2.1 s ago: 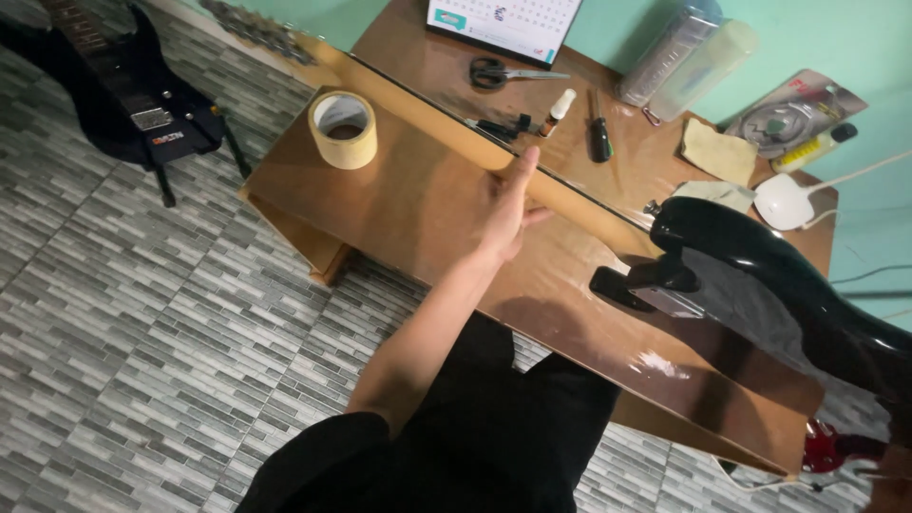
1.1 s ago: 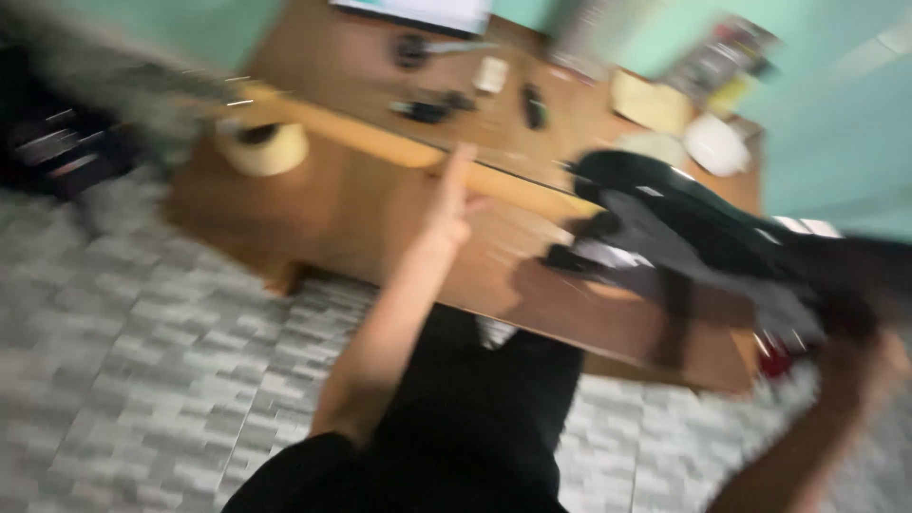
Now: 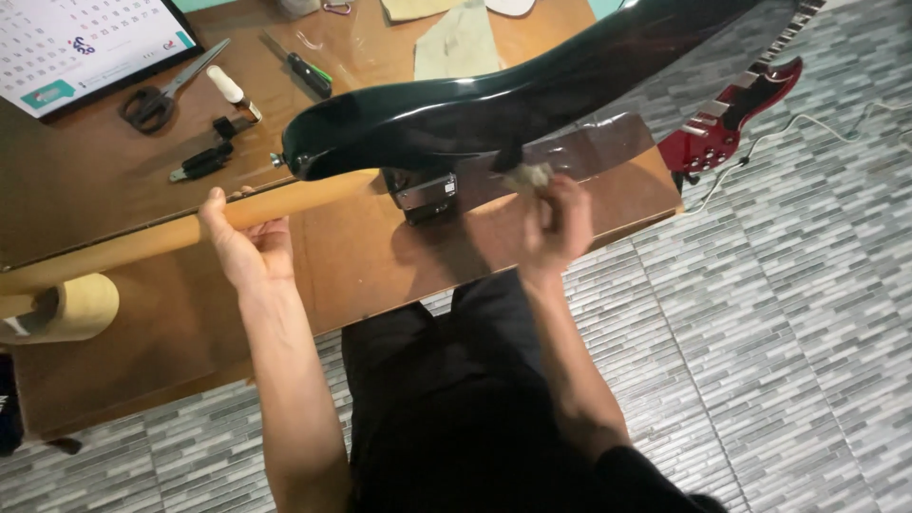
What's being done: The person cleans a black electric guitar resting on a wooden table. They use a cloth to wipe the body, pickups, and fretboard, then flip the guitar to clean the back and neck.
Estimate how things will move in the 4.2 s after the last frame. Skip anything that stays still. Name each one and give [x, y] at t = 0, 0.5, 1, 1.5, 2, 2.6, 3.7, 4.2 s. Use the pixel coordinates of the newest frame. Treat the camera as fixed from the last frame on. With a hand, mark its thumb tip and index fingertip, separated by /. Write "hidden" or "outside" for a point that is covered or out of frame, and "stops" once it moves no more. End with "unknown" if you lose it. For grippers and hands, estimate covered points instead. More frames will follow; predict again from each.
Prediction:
black electric guitar with maple neck: [420, 143] [422, 137] [411, 138] [419, 124] [441, 126] [427, 140] [429, 145] [422, 142]
small beige wiping cloth: [530, 180] [524, 167] [390, 87] [381, 113] [267, 130] [500, 71] hidden hidden
left hand: [215, 186]/[228, 197] [216, 184]/[230, 196] [220, 184]/[227, 194] [229, 183]/[238, 189] [222, 180]/[238, 186] [217, 186]/[229, 196] [214, 190]/[229, 179] [213, 188]/[227, 172]
right hand: [531, 183]/[554, 181] [544, 184]/[545, 176] [352, 147]/[329, 111] [378, 174]/[369, 155] [263, 175]/[263, 182] [465, 94]/[465, 82] [785, 24]/[758, 6] [770, 52]/[746, 18]

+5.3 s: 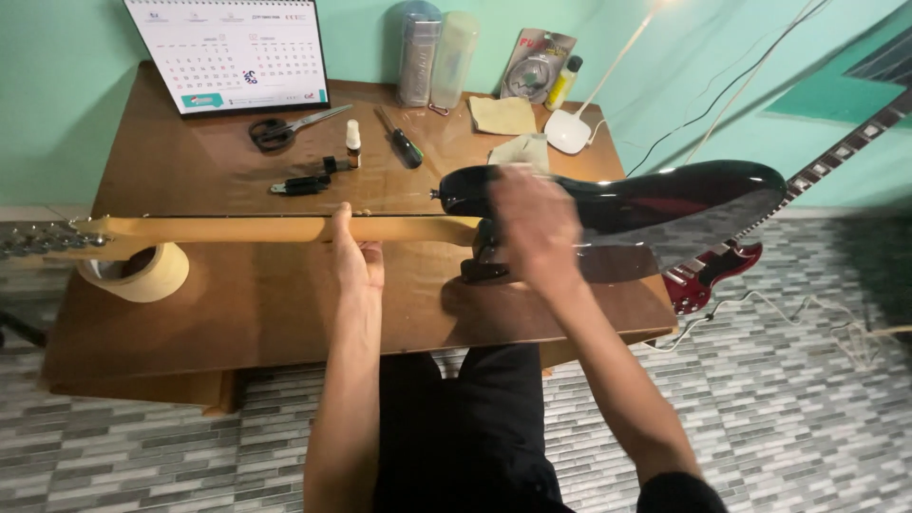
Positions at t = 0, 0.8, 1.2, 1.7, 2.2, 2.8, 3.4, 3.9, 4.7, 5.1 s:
black electric guitar with maple neck: [499, 211] [499, 219] [499, 208] [508, 209] [510, 211] [517, 216] [506, 212] [511, 214] [496, 213] [502, 201]
small beige wiping cloth: [520, 172] [529, 194] [540, 163] [605, 183] [652, 173] [468, 172] [417, 167] [519, 159] [515, 192] [500, 197]
right hand: [509, 207]/[494, 184] [563, 171]/[558, 170] [517, 198]/[524, 167] [553, 230]/[580, 175] [575, 225]/[627, 170] [449, 213]/[434, 213] [425, 199]/[419, 206] [525, 185]/[504, 178] [512, 201]/[513, 193] [491, 206]/[492, 204]

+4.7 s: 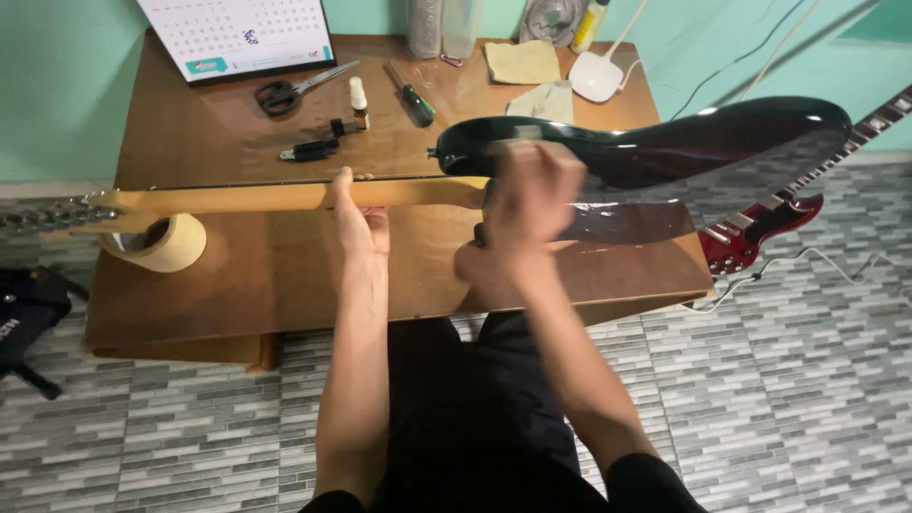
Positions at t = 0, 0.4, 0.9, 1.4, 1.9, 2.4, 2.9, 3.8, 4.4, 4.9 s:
small beige wiping cloth: [522, 143] [504, 149] [694, 110] [667, 114] [627, 119] [575, 142] [525, 164] [501, 146] [437, 160] [538, 185]
right hand: [518, 154]/[519, 144] [494, 160]/[495, 157] [669, 136]/[658, 121] [656, 153]/[639, 127] [599, 133]/[599, 129] [820, 158]/[816, 158] [537, 179]/[540, 167] [544, 146]/[539, 122] [434, 190]/[428, 187] [542, 210]/[530, 195]

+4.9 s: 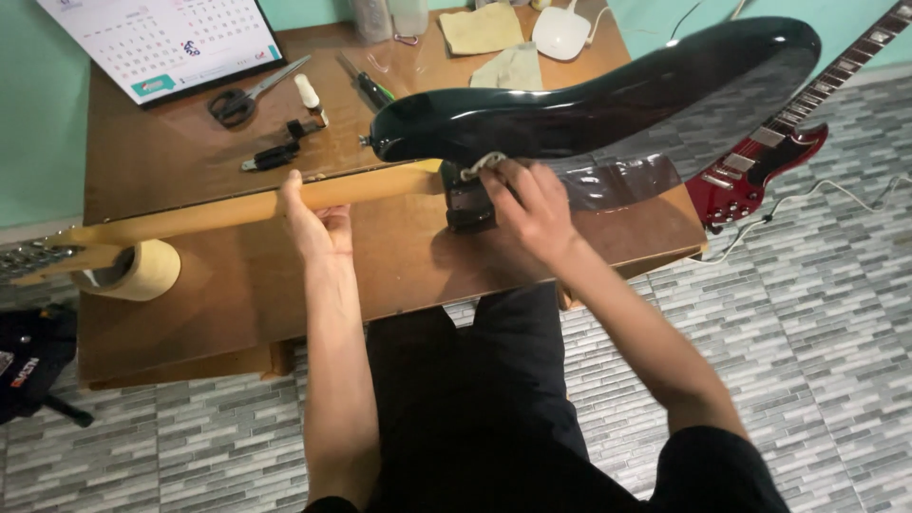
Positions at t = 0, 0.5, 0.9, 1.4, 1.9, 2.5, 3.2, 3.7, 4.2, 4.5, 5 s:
small beige wiping cloth: [484, 165] [477, 150] [438, 140] [591, 84] [692, 103] [762, 59] [585, 103] [470, 198] [475, 199] [410, 237] [416, 192]
right hand: [491, 191]/[480, 176] [498, 182]/[495, 156] [507, 140]/[503, 121] [565, 115]/[555, 99] [647, 114]/[651, 98] [747, 85]/[739, 75] [585, 106]/[590, 95] [460, 215]/[470, 216] [473, 211]/[472, 207] [424, 250]/[419, 244] [427, 208]/[424, 204]

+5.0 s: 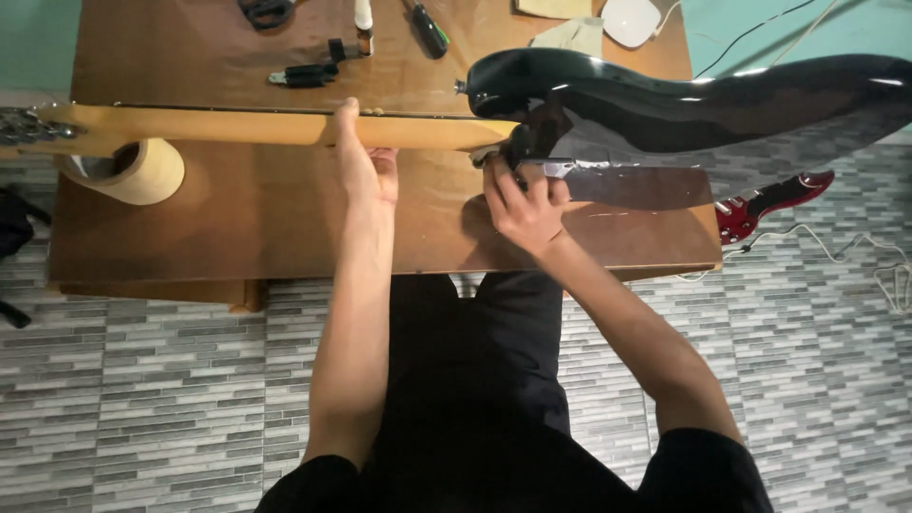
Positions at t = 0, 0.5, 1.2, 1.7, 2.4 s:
small beige wiping cloth: [487, 155] [490, 132] [479, 130] [508, 163] [467, 169]
right hand: [497, 175]/[490, 171] [495, 152]/[487, 135] [487, 149]/[475, 123] [501, 183]/[487, 171] [463, 193]/[475, 169]

